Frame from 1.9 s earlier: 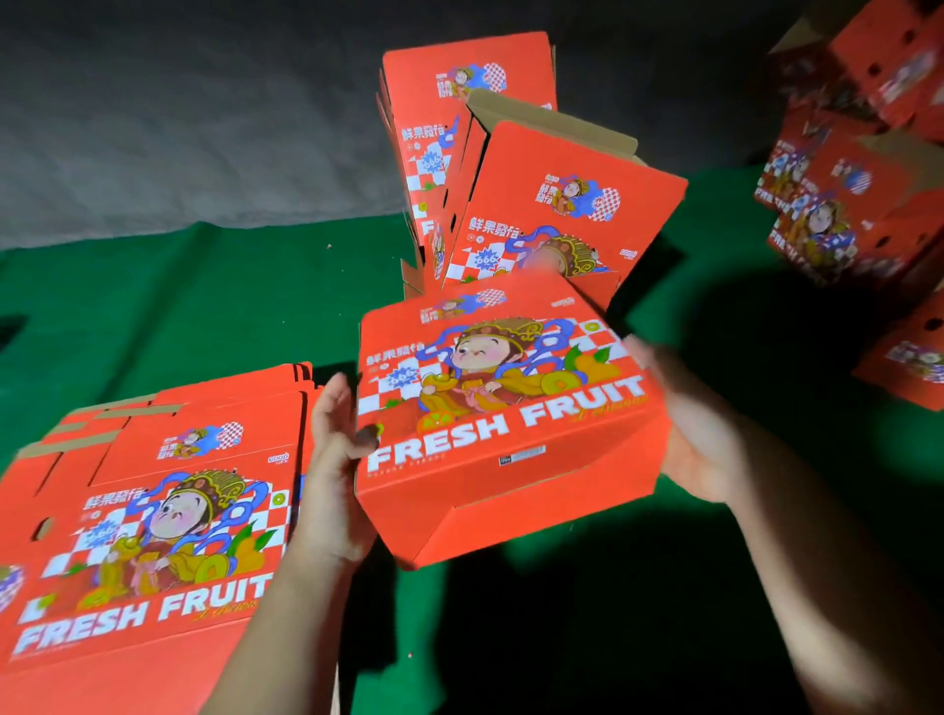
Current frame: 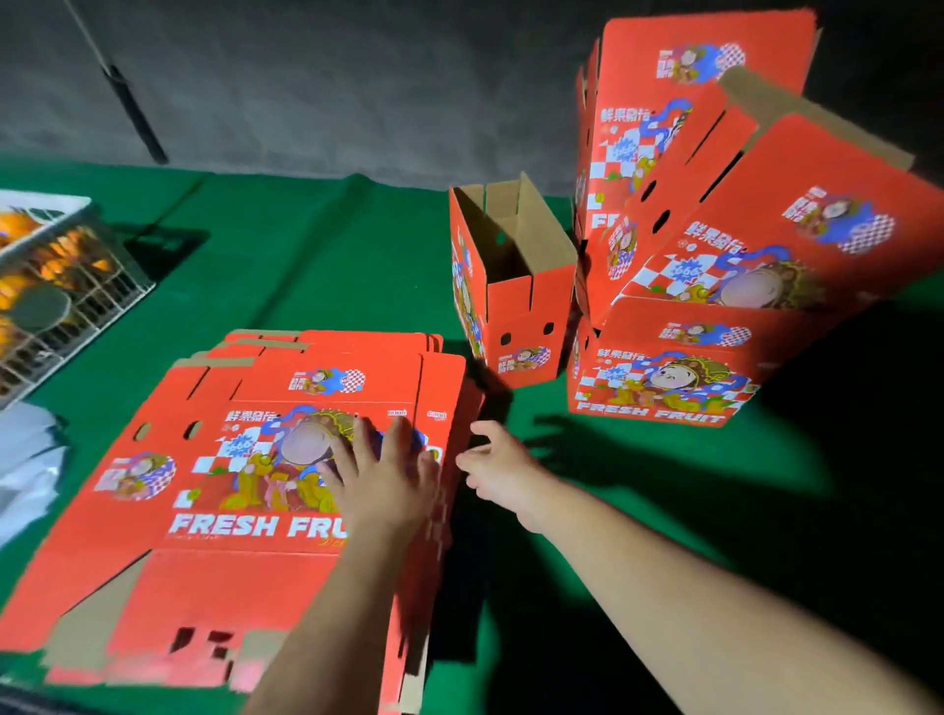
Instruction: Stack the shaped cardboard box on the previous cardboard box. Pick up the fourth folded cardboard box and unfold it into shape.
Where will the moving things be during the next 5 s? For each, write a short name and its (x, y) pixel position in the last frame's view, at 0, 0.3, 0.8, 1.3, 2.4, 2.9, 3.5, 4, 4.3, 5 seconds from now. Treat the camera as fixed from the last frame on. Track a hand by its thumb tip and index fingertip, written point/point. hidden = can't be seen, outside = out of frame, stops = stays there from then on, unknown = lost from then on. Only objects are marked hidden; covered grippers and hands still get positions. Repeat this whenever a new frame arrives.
red fruit cardboard box: (251, 494) (361, 519) (594, 555) (679, 523) (834, 579) (684, 420) (717, 452) (697, 491) (671, 473) (654, 459)
left hand: (430, 448)/(405, 419) (531, 560)/(516, 496) (420, 477)/(391, 466) (543, 442)/(519, 482) (814, 586)/(774, 496) (530, 416)/(509, 420) (560, 416)/(551, 389) (586, 480)/(534, 412) (543, 480)/(527, 428) (550, 431)/(547, 418)
right hand: (459, 458)/(470, 426) (501, 486)/(512, 476) (755, 506)/(764, 503) (859, 445)/(774, 438) unknown

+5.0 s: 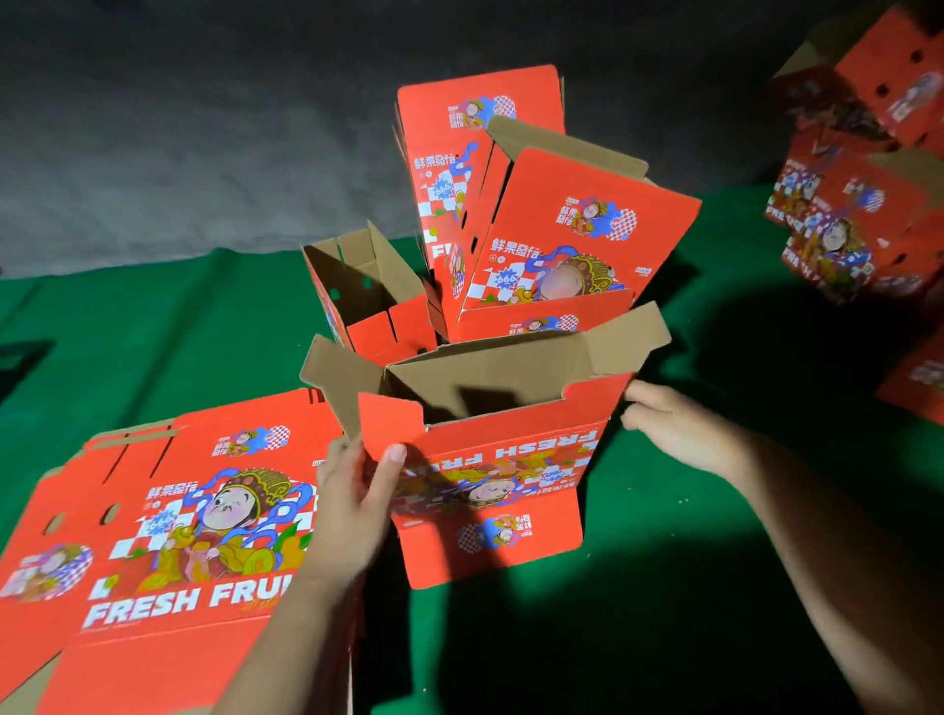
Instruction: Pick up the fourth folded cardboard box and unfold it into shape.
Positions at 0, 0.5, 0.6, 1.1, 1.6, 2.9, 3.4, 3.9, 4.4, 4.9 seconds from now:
red fruit cardboard box: (487, 442) (485, 442) (487, 442) (495, 426) (512, 420) (516, 454) (536, 511) (595, 467) (734, 421) (709, 335)
left hand: (395, 444)/(402, 434) (417, 437)/(359, 378) (405, 437)/(393, 391) (437, 450)/(434, 410) (453, 394)/(421, 358) (472, 424)/(430, 403) (438, 477)/(433, 443) (538, 552)/(486, 478) (661, 513)/(668, 495) (640, 416)/(646, 411)
right hand: (618, 421)/(583, 401) (545, 438)/(509, 387) (519, 426)/(495, 355) (562, 401)/(585, 341) (582, 408)/(603, 359) (551, 431)/(617, 389) (651, 470)/(645, 448) (630, 502)/(709, 450) (661, 494)/(722, 481) (768, 385)/(755, 384)

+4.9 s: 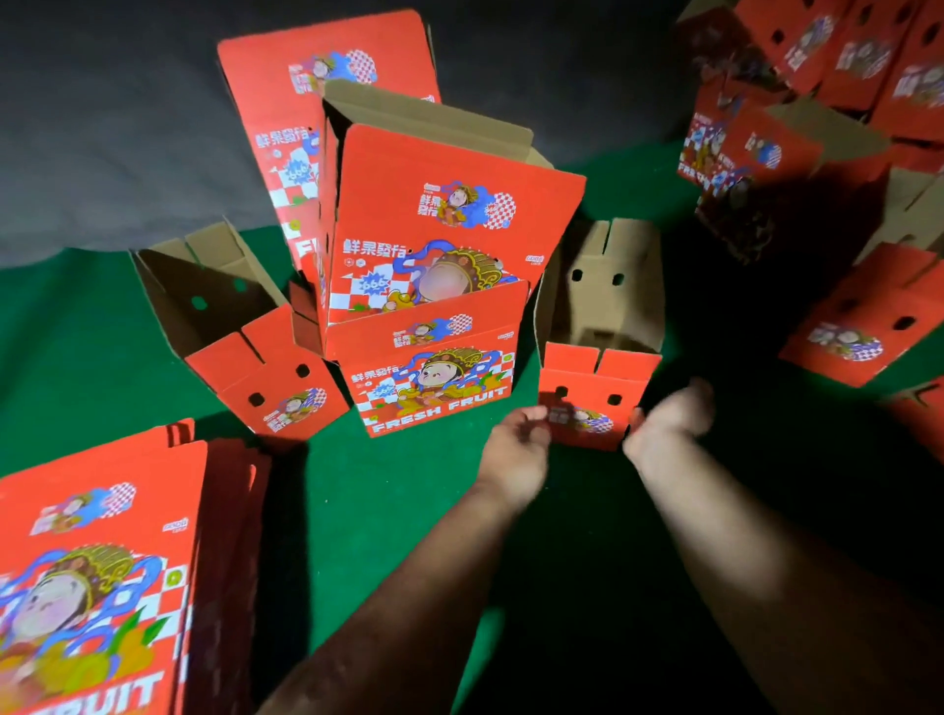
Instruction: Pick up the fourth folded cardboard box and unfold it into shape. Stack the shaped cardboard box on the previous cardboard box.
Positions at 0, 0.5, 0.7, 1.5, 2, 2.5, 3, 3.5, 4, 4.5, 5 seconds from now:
red fruit cardboard box: (597, 339) (561, 371) stops
red fruit cardboard box: (66, 627) (66, 627) outside (384, 534) (419, 513) (399, 476) (371, 515) (394, 493) (378, 492) (360, 416) (388, 442)
left hand: (541, 425)/(548, 416) (275, 532)/(280, 502) (71, 713)/(31, 682) (81, 669)/(143, 637) (125, 660)/(235, 621) (204, 549)/(223, 579) (170, 662)/(200, 613) (175, 531)/(170, 516) (188, 559)/(158, 523) (186, 577)/(185, 559) (225, 545)/(214, 502)
right hand: (672, 375)/(660, 372) (344, 536)/(340, 517) (209, 645)/(220, 619) (463, 532)/(462, 523) (552, 480)/(513, 454) (511, 496)/(535, 452) (327, 597)/(336, 565) (553, 346)/(547, 358) (397, 423)/(415, 376) (417, 507)/(400, 472) (469, 446)/(486, 486)

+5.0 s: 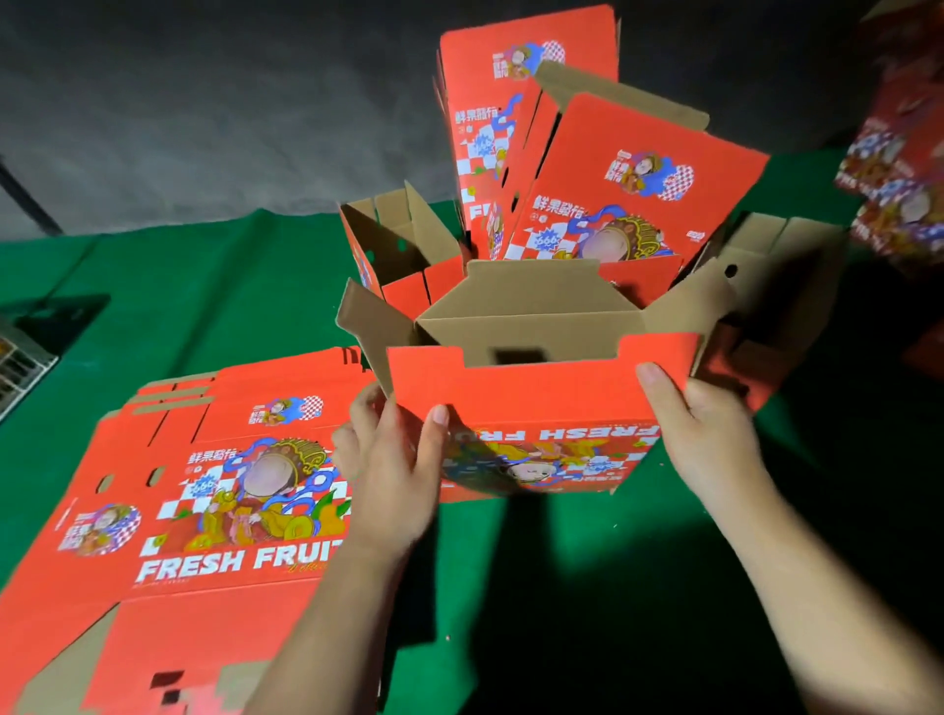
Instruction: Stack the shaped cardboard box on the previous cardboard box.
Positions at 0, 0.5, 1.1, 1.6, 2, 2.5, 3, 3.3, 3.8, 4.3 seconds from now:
red fruit cardboard box: (531, 383) (530, 366) (514, 345) (523, 349) (527, 371) (543, 412) (593, 432) (681, 385) (761, 318) (788, 297)
left hand: (439, 412)/(420, 386) (426, 379)/(374, 351) (429, 399)/(461, 358) (460, 317)/(428, 264) (484, 360)/(438, 335) (426, 355)/(463, 373) (479, 514)/(443, 462) (574, 490)/(559, 442) (609, 430)/(617, 420) (327, 477)/(307, 464)
right hand: (646, 369)/(647, 413) (621, 377)/(616, 277) (523, 355)/(535, 276) (602, 374)/(612, 332) (552, 364)/(590, 301) (670, 281)/(668, 323) (664, 483)/(658, 413) (666, 463)/(717, 424) (689, 379)/(728, 403) (422, 473)/(426, 459)

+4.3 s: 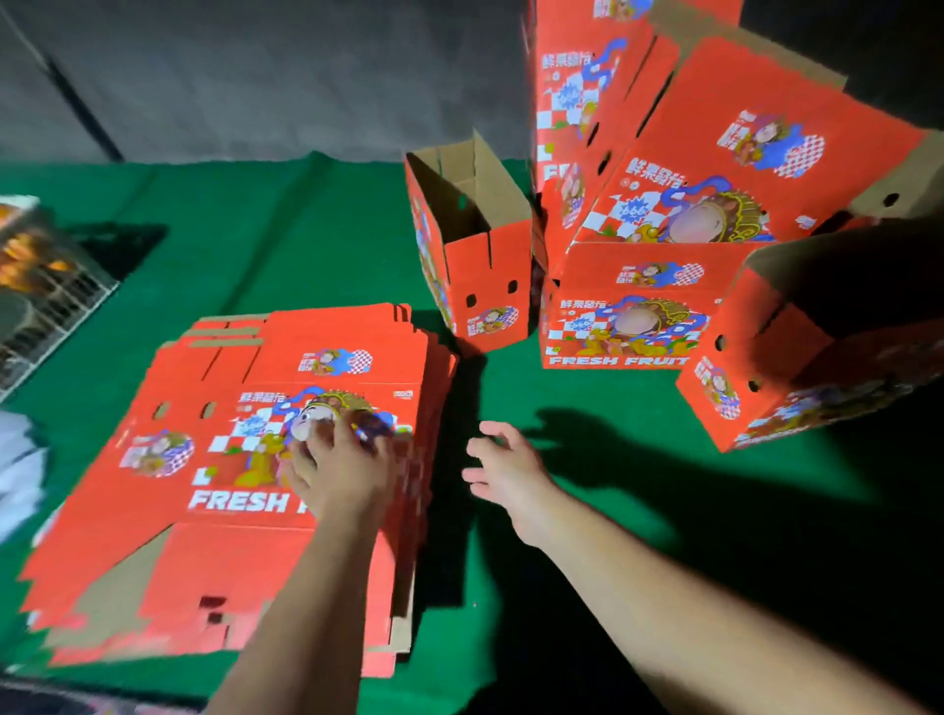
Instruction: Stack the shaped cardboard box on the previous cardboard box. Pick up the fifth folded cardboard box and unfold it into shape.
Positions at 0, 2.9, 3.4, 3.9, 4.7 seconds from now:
red fruit cardboard box: (251, 472) (609, 393) (605, 398) (600, 402) (597, 396)
left hand: (377, 434)/(358, 418) (450, 339)/(417, 319) unknown
right hand: (473, 444)/(477, 429) (931, 369)/(878, 353) unknown

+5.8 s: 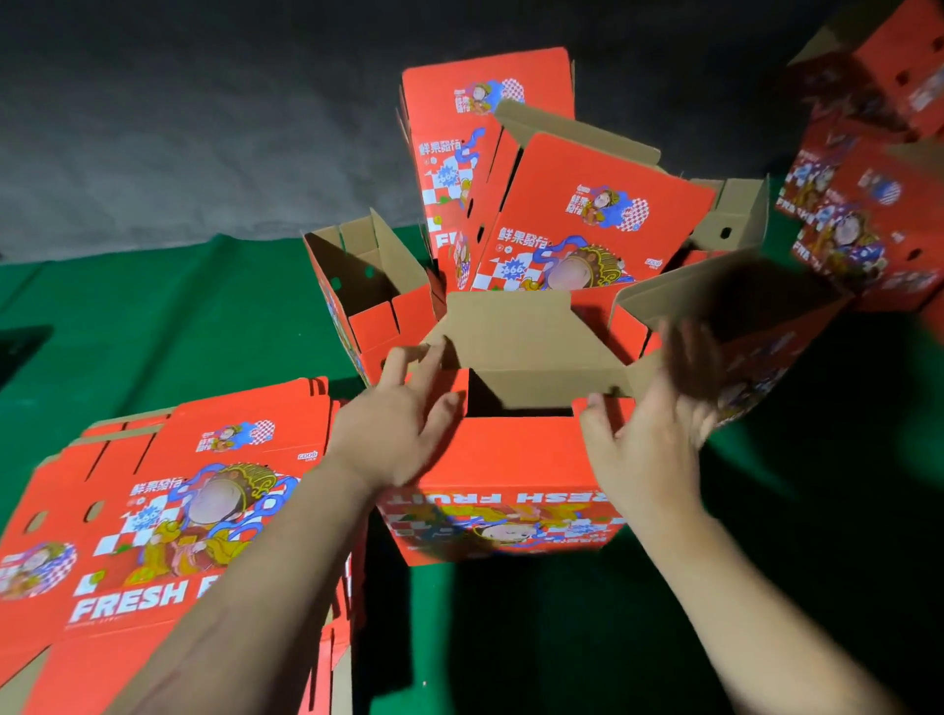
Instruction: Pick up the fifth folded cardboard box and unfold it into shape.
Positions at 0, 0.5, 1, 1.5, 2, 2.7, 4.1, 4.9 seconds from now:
red fruit cardboard box: (509, 435) (514, 449) (505, 457) (499, 449) (538, 451) (576, 390) (597, 364) (702, 369)
left hand: (455, 390)/(445, 344) (441, 354)/(437, 340) (462, 396)/(423, 351) (363, 467)/(331, 408) (456, 533)/(429, 486) (532, 475)/(469, 422) (550, 449)/(485, 382) (586, 467)/(580, 434)
right hand: (594, 400)/(668, 327) (613, 347)/(621, 384) (528, 400)/(575, 348) (597, 427)/(581, 418) (594, 522)/(655, 481) (660, 431)/(706, 421) (646, 413)/(660, 396) (624, 439)/(689, 435)

